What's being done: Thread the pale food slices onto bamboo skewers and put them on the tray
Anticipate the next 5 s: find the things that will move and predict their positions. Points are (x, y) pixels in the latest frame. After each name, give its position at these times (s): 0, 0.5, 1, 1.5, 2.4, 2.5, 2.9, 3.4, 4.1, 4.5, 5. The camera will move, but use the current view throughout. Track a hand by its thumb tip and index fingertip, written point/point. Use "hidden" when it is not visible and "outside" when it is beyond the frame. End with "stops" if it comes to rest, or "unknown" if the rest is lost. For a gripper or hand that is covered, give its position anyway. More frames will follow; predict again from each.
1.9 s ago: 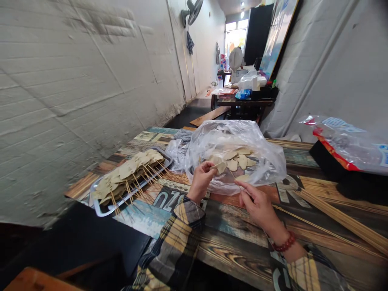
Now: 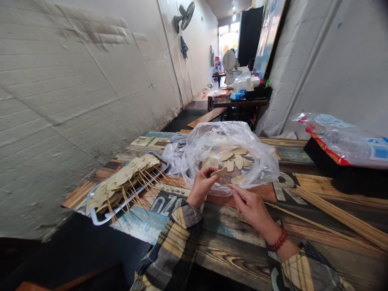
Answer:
pale food slice: (220, 172) (218, 173) (219, 174) (221, 173) (220, 174) (219, 174) (222, 174) (221, 175) (224, 177) stops
left hand: (222, 176)/(220, 174) (219, 173)/(217, 172) (219, 173)/(217, 174) (221, 174)/(220, 175) (220, 172)/(220, 176) (220, 173)/(218, 177) (223, 174)/(220, 181) (221, 173)/(221, 178) (224, 175)/(223, 181) (224, 177)/(222, 183) (226, 178)/(223, 186)
right hand: (234, 193)/(227, 186) (235, 194)/(228, 186) (236, 195)/(229, 187) (235, 194)/(229, 187) (234, 191)/(229, 187) (234, 192)/(228, 188) (234, 192)/(230, 193) stops

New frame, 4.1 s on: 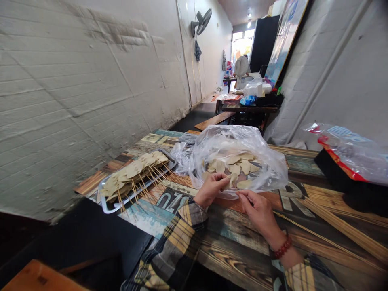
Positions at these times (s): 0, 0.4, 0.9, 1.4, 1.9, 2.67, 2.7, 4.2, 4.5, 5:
bamboo skewer: (238, 192) (238, 193) (238, 194) (254, 183) (251, 184) (249, 185) (249, 185) (235, 194) stops
pale food slice: (231, 179) (231, 179) (232, 181) (248, 175) (247, 176) (245, 176) (245, 176) (230, 186) stops
left hand: (232, 178)/(230, 183) (231, 179)/(228, 185) (234, 180)/(229, 188) (219, 165)/(220, 167) (218, 170)/(216, 171) (216, 169)/(216, 171) (216, 169)/(216, 170) (220, 171)/(219, 170) (221, 172)/(220, 169) (224, 173)/(222, 171)
right hand: (240, 194)/(236, 196) (238, 196)/(235, 197) (238, 195)/(235, 198) (255, 184)/(249, 184) (252, 185)/(245, 186) (251, 185)/(242, 187) (251, 186)/(242, 187) (238, 198)/(233, 197) stops

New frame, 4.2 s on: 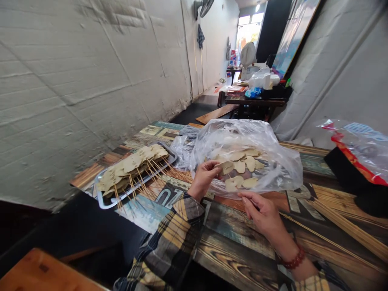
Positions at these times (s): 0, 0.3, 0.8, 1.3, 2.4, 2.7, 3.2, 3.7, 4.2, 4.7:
pale food slice: (234, 184) (234, 184) (235, 184) (236, 181) (236, 185) (237, 183) (237, 183) (237, 181) stops
pale food slice: (226, 167) (227, 168) (227, 167) (230, 169) (229, 173) (231, 172) (231, 172) (232, 174) (231, 171) (231, 178)
left hand: (224, 168)/(223, 166) (224, 169)/(223, 166) (228, 170)/(225, 168) (230, 172)/(226, 170) (228, 172)/(225, 176) (229, 171)/(226, 174) (230, 172)/(227, 175) (231, 174)/(229, 177) (233, 175)/(233, 177) (233, 175)/(229, 177)

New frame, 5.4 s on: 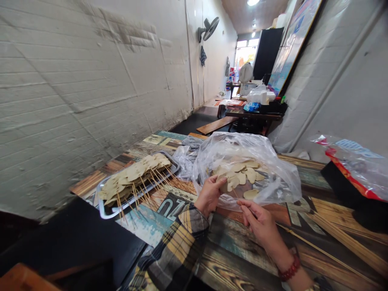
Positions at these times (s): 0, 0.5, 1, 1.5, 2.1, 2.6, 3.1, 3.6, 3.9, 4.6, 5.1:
bamboo skewer: (241, 204) (239, 205) (241, 204) (255, 197) (251, 199) (253, 194) (253, 193) (254, 196) (256, 198) (242, 213) (239, 214)
pale food slice: (233, 184) (233, 187) (238, 191) (248, 190) (245, 191) (249, 186) (250, 185) (249, 188) (246, 192) (233, 207) (232, 208)
pale food slice: (229, 179) (230, 180) (235, 185) (246, 182) (246, 184) (250, 179) (251, 178) (249, 181) (246, 184) (231, 198) (231, 199)
left hand: (230, 178)/(230, 177) (230, 179)/(229, 181) (237, 185)/(235, 189) (218, 170)/(216, 170) (223, 169)/(223, 167) unknown
right hand: (241, 205)/(235, 203) (243, 209)/(237, 208) (242, 207)/(238, 207) (255, 196)/(249, 198) (252, 198)/(244, 201) (256, 195)/(246, 195) (255, 194)/(246, 195) (256, 197)/(247, 198) (257, 197)/(248, 200) (242, 215)/(236, 216) (241, 217)/(235, 217)

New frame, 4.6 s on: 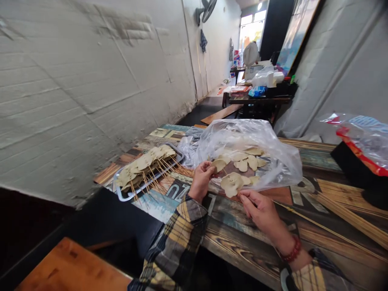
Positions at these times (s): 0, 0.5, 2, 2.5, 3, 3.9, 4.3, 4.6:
pale food slice: (219, 165) (219, 166) (222, 167) (221, 169) (220, 170) (224, 169) (226, 169) (222, 168)
left hand: (218, 167)/(214, 167) (221, 169)/(217, 166) (224, 171)/(220, 166) (219, 167)/(218, 171) (218, 169)/(217, 172) (220, 169)/(222, 172) (223, 170)/(223, 175) (220, 167)/(224, 169)

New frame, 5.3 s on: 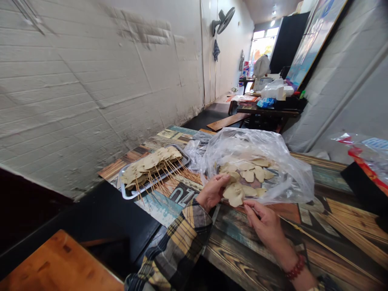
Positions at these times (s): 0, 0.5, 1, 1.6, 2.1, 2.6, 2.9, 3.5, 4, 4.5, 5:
bamboo skewer: (244, 203) (241, 205) (242, 205) (244, 205) (244, 204) (248, 199) (248, 199) (267, 191) (264, 192) (265, 193) (256, 199)
pale food slice: (235, 198) (233, 196) (234, 196) (235, 196) (238, 198) (241, 195) (241, 194) (260, 186) (257, 188) (258, 186) (249, 192)
pale food slice: (233, 191) (234, 188) (234, 188) (236, 188) (238, 190) (244, 188) (244, 188) (258, 179) (256, 181) (257, 180) (248, 185)
pale food slice: (231, 179) (228, 177) (229, 177) (231, 178) (233, 179) (237, 178) (238, 179) (254, 174) (253, 174) (254, 172) (244, 176)
left hand: (233, 177)/(235, 179) (232, 176)/(230, 177) (230, 175)/(230, 178) (234, 177)/(234, 181) (236, 180)/(237, 183) (240, 183)/(243, 180) (244, 189)/(244, 182) (236, 183)/(237, 181) (240, 190)/(242, 189) (242, 188)/(242, 189) (229, 170)/(227, 167)
right hand: (246, 206)/(241, 206) (243, 207)/(237, 207) (245, 208)/(239, 208) (246, 208)/(241, 209) (246, 206)/(240, 208) (248, 201)/(243, 205) (248, 201)/(244, 206) (269, 191)/(263, 197) (265, 193)/(258, 197) (266, 193)/(259, 197) (257, 200)/(251, 203)

